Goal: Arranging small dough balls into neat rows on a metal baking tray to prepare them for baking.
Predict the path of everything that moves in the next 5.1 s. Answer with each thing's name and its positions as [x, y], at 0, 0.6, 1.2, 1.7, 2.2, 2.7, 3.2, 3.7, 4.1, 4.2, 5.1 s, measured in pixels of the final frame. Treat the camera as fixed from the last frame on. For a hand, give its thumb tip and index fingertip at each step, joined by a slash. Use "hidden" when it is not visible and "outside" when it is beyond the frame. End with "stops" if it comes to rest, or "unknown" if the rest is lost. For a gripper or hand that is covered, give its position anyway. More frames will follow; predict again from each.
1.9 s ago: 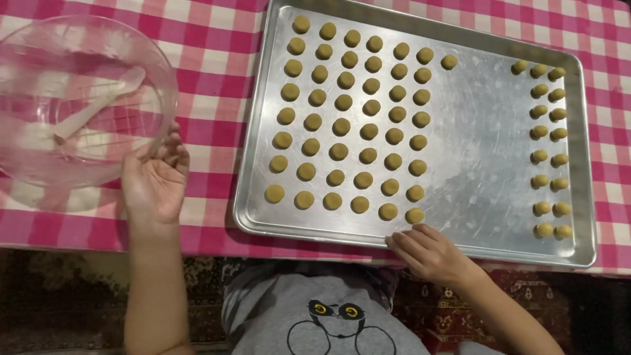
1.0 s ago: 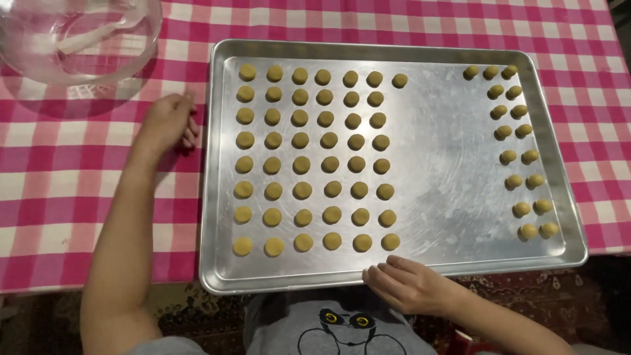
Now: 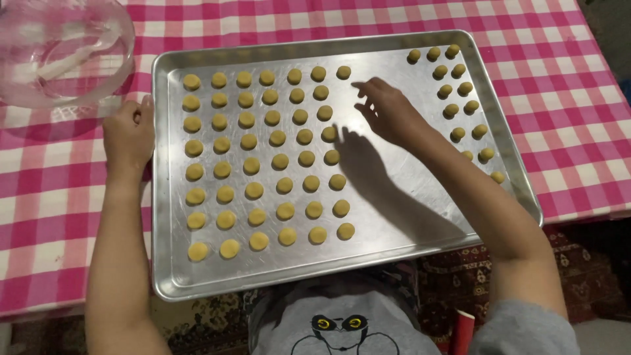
metal baking tray: [333, 158] [312, 160] stops
yellow dough ball: [414, 55] [414, 55] [393, 91] [374, 152] [374, 152] [374, 152] [371, 147] [344, 88] stops
yellow dough ball: [434, 53] [434, 53] [434, 53] [434, 53] [434, 53] [434, 53] [434, 53] [434, 53] [434, 53] [431, 58] [378, 137]
left hand: [148, 98]/[148, 126] [143, 104]/[148, 133] [148, 101]/[151, 126] [142, 104]/[148, 126] [139, 107]/[146, 123] [137, 108]/[145, 125] [141, 108]/[149, 124] [145, 105]/[150, 126] [147, 107]/[148, 117] [158, 114]/[157, 125] [215, 147]/[215, 147]
right hand: [358, 107]/[351, 86] [343, 82]/[347, 67] [400, 99]/[390, 90] [369, 114]/[370, 89] [344, 115]/[347, 87] [369, 128]/[360, 125] [371, 148]/[362, 145] [343, 85]/[345, 83] [382, 62]/[384, 51] [408, 49]/[410, 38] [383, 145]/[378, 135]

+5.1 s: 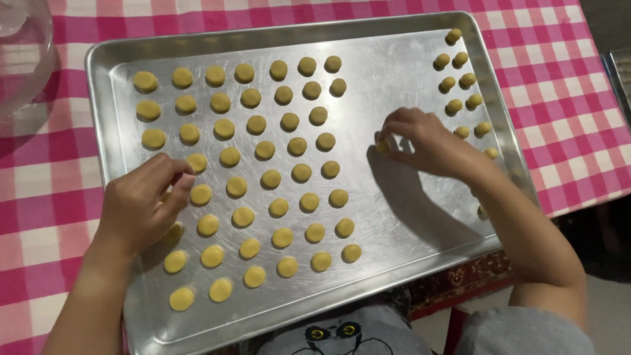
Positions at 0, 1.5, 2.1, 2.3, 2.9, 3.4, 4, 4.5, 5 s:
yellow dough ball: [383, 146] [379, 167] [362, 147] [347, 113] stops
yellow dough ball: [461, 132] [461, 132] [461, 132] [461, 132] [459, 133] [457, 134] [388, 187] [387, 184] [385, 182]
left hand: [191, 178]/[189, 175] [191, 178]/[192, 172] [196, 178]/[195, 175] [195, 176]/[193, 175] [198, 179]/[197, 174] [336, 234]/[324, 225] [360, 249]/[346, 244] [348, 237]/[344, 218] [335, 230]/[331, 220]
right hand: [388, 154]/[381, 143] [382, 173]/[373, 167] [369, 155]/[363, 142] [348, 121]/[351, 108] [406, 109]/[403, 79] [467, 136]/[466, 133] [395, 139]/[389, 113] [345, 152]/[340, 119] [389, 186]/[381, 183]

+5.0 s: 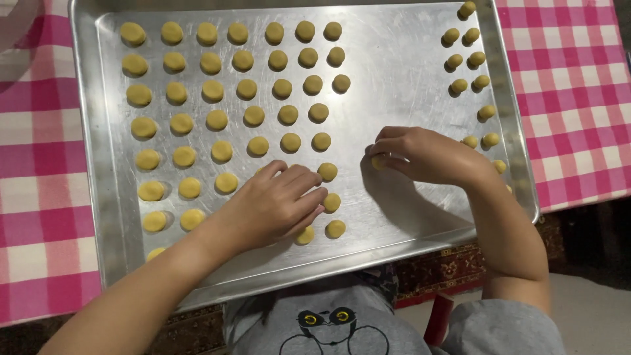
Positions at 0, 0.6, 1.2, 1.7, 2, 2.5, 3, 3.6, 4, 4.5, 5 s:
yellow dough ball: [379, 161] [356, 119] [347, 111] stops
yellow dough ball: [458, 86] [458, 86] [458, 86] [449, 94] [380, 166] [376, 169] [375, 167] [373, 166] [361, 145] [348, 138] [350, 138]
left hand: [321, 206]/[319, 196] [319, 214]/[333, 191] [317, 220]/[331, 202] [312, 201]/[317, 180] [308, 195]/[315, 175] [309, 198]/[313, 178] [311, 201]/[316, 181] [311, 206]/[317, 183] [308, 204]/[314, 184] [311, 207]/[316, 187] [311, 210]/[315, 192]
right hand: [383, 166]/[374, 162] [357, 120]/[354, 106] [393, 84]/[390, 69] [455, 96]/[451, 95] [378, 172]/[378, 162] [363, 125]/[363, 103] [349, 127]/[350, 108] [378, 171]/[373, 159] [364, 150]/[363, 140] [356, 139]/[347, 128] [478, 156]/[470, 134]

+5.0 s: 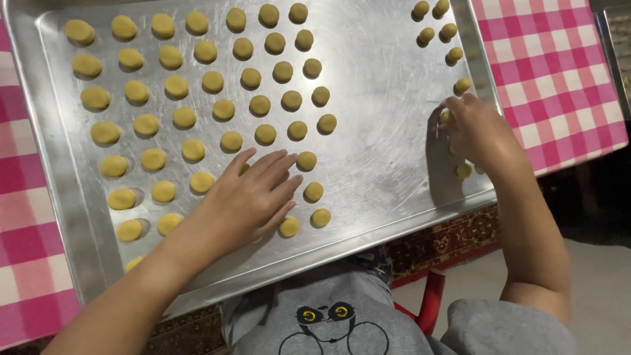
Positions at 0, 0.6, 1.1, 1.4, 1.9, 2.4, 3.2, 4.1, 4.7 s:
yellow dough ball: [447, 116] [368, 154] [368, 154] [368, 154] [366, 155] [336, 156] stops
yellow dough ball: [454, 148] [454, 148] [454, 148] [454, 148] [454, 148] [454, 148] [454, 147] [393, 169] [344, 186]
right hand: [457, 130]/[447, 109] [363, 142]/[362, 104] [336, 115]/[338, 87] [351, 101]/[341, 91] [374, 157]/[368, 152] [340, 160]/[335, 153] [462, 146]/[462, 148] [348, 102]/[347, 72] [364, 110]/[354, 104]

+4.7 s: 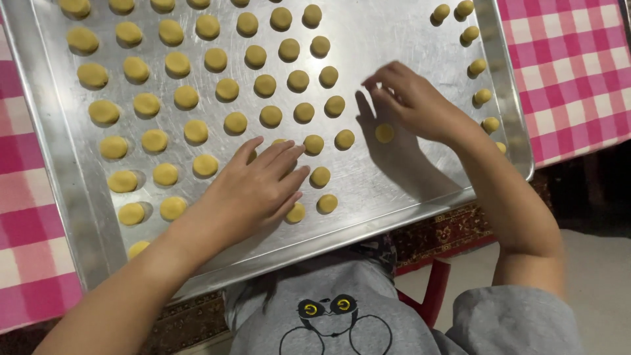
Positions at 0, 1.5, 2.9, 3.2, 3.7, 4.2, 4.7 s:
yellow dough ball: [476, 156] [476, 156] [392, 147] [391, 147] [389, 146] [388, 145] [374, 191]
left hand: [299, 191]/[301, 172] [286, 203]/[287, 198] [298, 195]/[297, 187] [295, 195]/[297, 187] [294, 196]/[300, 187] [291, 199]/[298, 188] [290, 195]/[294, 186]
right hand: [374, 92]/[364, 87] [337, 203]/[334, 196] [384, 163]/[391, 121] [376, 91]/[381, 55] [358, 96]/[358, 62] [392, 145]/[383, 137] [377, 200]/[372, 186]

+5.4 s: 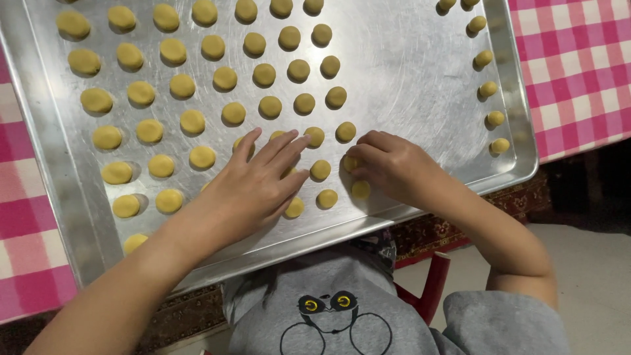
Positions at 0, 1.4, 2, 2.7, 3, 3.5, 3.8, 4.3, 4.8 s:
yellow dough ball: [499, 146] [480, 135] [397, 129] [397, 129] [397, 129] [395, 126] outside outside outside
left hand: [289, 189]/[293, 178] [291, 190]/[295, 181] [288, 192]/[298, 180] [285, 191]/[295, 177] [283, 190]/[294, 176] [284, 191]/[293, 173] [276, 194]/[293, 173] [280, 192]/[290, 171] [275, 189]/[292, 169]
right hand: [357, 166]/[353, 157] [472, 138]/[485, 125] [412, 95]/[414, 85] [364, 81]/[366, 40] [408, 115]/[388, 99] [399, 132]/[390, 125] outside outside outside

